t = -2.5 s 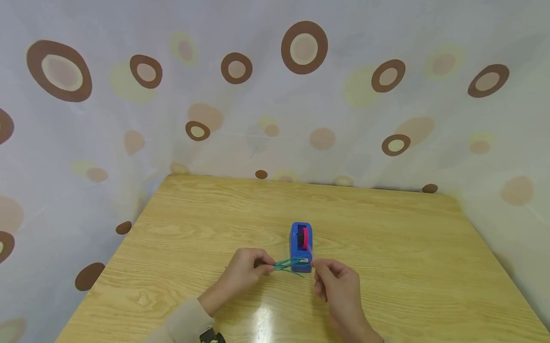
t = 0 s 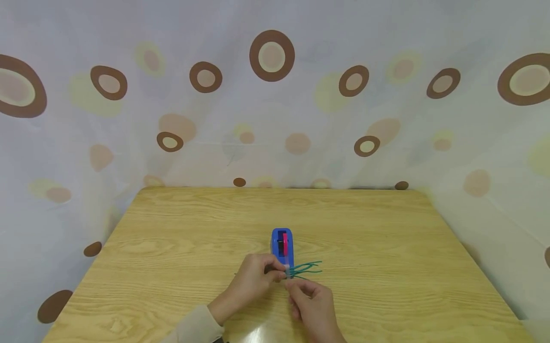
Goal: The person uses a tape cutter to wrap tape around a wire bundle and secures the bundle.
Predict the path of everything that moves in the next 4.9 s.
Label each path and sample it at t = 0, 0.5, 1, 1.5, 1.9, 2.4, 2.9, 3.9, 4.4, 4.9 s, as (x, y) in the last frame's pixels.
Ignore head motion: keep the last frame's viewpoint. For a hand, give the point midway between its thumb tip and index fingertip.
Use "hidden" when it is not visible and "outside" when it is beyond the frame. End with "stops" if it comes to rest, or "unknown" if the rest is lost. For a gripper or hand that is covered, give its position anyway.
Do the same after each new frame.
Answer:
right hand: (292, 278) (292, 281) (291, 281) (291, 277) (291, 277) (293, 277) (293, 274) (295, 275) (301, 259) (300, 252)

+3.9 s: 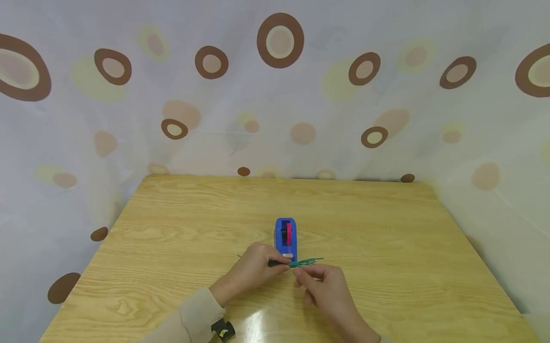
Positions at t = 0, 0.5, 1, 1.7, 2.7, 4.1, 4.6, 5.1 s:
right hand: (299, 266) (306, 250) (304, 244) (297, 258) (296, 262) stops

